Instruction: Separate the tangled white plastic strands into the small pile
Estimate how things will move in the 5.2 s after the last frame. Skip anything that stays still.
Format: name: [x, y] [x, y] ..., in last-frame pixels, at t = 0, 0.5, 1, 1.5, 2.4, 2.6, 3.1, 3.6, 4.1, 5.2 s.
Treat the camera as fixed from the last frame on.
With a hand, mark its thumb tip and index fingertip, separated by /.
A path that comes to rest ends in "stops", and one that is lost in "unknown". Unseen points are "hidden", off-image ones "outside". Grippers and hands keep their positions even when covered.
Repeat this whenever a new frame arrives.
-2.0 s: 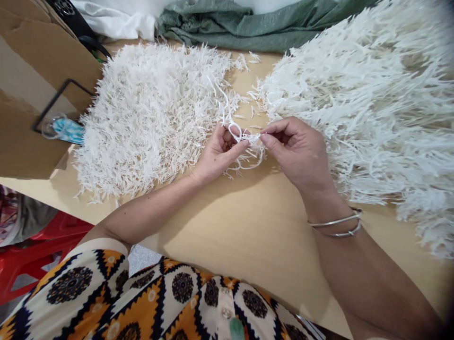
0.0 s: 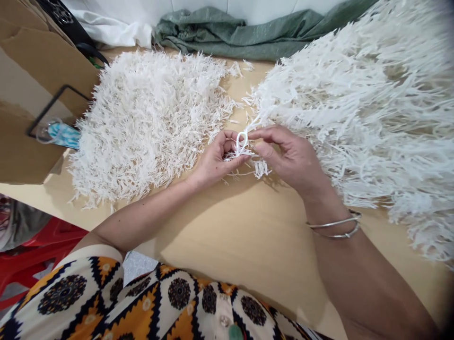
tangled white plastic branching sprig: [246, 152] [245, 151] [245, 148] [244, 147] [245, 150] [244, 149] [249, 160] [245, 158] [246, 157] [250, 162]
left hand: [253, 159]/[239, 142] [251, 153]/[244, 144] [254, 154]/[249, 150] [252, 153]/[238, 159] [253, 154]/[238, 160] [253, 154]/[239, 160] [258, 161]/[247, 165] [258, 158]/[243, 162] [257, 156]/[244, 161] [260, 163]/[248, 167]
right hand: [250, 148]/[247, 142] [252, 148]/[249, 144] [251, 146]/[256, 144] [254, 145]/[252, 142] [252, 147]/[254, 144] [257, 145]/[256, 143] [272, 130]/[263, 135] [254, 144]/[258, 144] [265, 132]/[262, 143] [266, 134]/[259, 134]

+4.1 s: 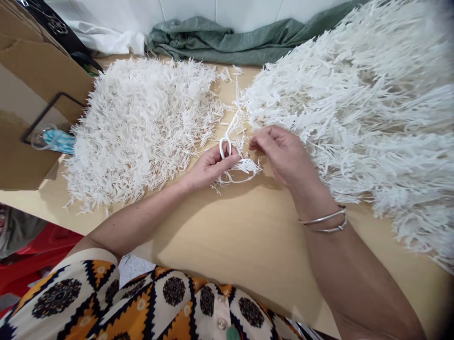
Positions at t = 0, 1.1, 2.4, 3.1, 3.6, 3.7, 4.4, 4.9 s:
tangled white plastic branching sprig: [236, 158] [240, 162] [228, 147] [223, 145] [241, 165] [232, 156] [227, 150] [233, 153]
left hand: [245, 157]/[235, 162] [248, 163]/[239, 167] [230, 141]/[226, 146] [234, 146]/[228, 152] [251, 170]/[244, 175] [245, 159]/[241, 165] [239, 151]/[231, 159] [243, 158]/[234, 163]
right hand: [253, 134]/[252, 144] [255, 135]/[249, 136] [254, 133]/[243, 134] [243, 144]/[240, 139] [254, 137]/[255, 135] [255, 134]/[252, 130] [246, 146]/[245, 150] [256, 137]/[253, 136]

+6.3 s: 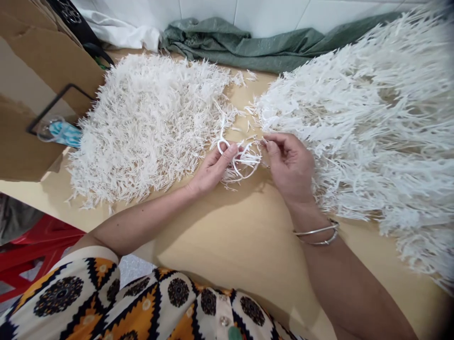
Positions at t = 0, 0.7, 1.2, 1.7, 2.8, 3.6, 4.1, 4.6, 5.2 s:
tangled white plastic branching sprig: [237, 155] [234, 151] [238, 153] [239, 154] [263, 186] [228, 147] [227, 148] [221, 146] [223, 146]
left hand: [237, 145]/[237, 155] [244, 150]/[233, 154] [247, 158]/[244, 159] [252, 159]/[241, 162] [265, 188]/[257, 183] [227, 134]/[231, 134] [216, 131]/[227, 126] [209, 129]/[226, 120] [209, 129]/[227, 122]
right hand: [268, 143]/[262, 139] [249, 155]/[247, 155] [250, 159]/[252, 162] [262, 149]/[267, 149] [256, 154]/[257, 157] [242, 160]/[250, 152] [265, 151]/[274, 144] [244, 156]/[254, 134] [252, 148]/[252, 145]

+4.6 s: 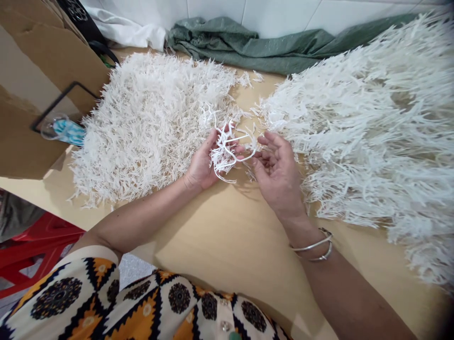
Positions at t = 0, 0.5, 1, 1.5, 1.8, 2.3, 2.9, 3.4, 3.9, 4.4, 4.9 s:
tangled white plastic branching sprig: [227, 147] [229, 148] [246, 141] [272, 171] [274, 210] [249, 222] [225, 202] [229, 207] [227, 205] [235, 207] [234, 202]
right hand: [251, 158]/[262, 136] [259, 150]/[259, 147] [285, 140]/[284, 138] [307, 149]/[303, 141] [348, 167]/[349, 153] [298, 232]/[289, 220] [236, 223]/[236, 191] [245, 204]/[242, 203] [247, 206]/[245, 196] [249, 202]/[249, 200] [252, 195]/[252, 200]

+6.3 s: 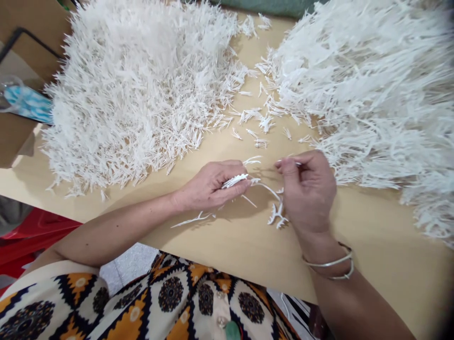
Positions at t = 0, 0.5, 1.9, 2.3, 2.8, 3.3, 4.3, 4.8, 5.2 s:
tangled white plastic branching sprig: [240, 185] [240, 189] [238, 174] [241, 172] [238, 166] [238, 163] [232, 166] [224, 160] [221, 158]
left hand: [258, 185]/[244, 193] [258, 189]/[242, 194] [245, 161]/[248, 162] [254, 177]/[245, 154] [254, 166]/[241, 173] [249, 158]/[243, 167] [247, 159]/[245, 155] [238, 148]/[237, 151] [239, 144]/[233, 150]
right hand: [279, 161]/[280, 170] [268, 137]/[274, 130] [253, 162]/[257, 161] [255, 159]/[246, 165] [257, 145]/[254, 150] [276, 124]/[264, 117] [241, 165]/[250, 179] [243, 153]/[249, 161] [241, 147]/[247, 155]

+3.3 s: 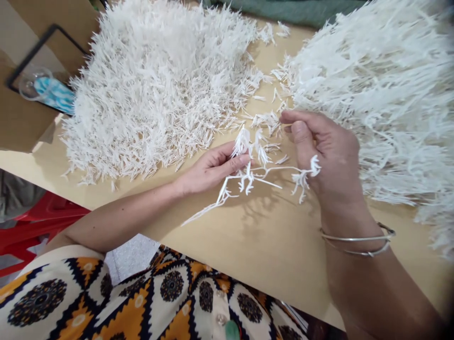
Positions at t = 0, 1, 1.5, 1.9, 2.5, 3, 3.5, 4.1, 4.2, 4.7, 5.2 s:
tangled white plastic branching sprig: [248, 164] [241, 167] [233, 161] [231, 159] [230, 158] [234, 158] [229, 160] [246, 172] [246, 172] [257, 162] [256, 180]
left hand: [261, 160]/[253, 169] [258, 161]/[256, 158] [250, 149]/[247, 153] [251, 146]/[244, 152] [250, 147]/[246, 148] [246, 142]/[242, 147] [248, 141]/[241, 146] [268, 168]/[247, 168] [268, 173]/[248, 172] [267, 162]/[248, 173] [261, 173]/[249, 183]
right hand: [289, 129]/[277, 121] [250, 167]/[258, 182] [252, 156]/[259, 164] [252, 149]/[257, 158] [242, 152]/[245, 157] [279, 133]/[276, 128] [242, 150]/[246, 158] [281, 134]/[279, 124] [259, 153]/[257, 142] [271, 140]/[274, 142] [305, 117]/[306, 122]

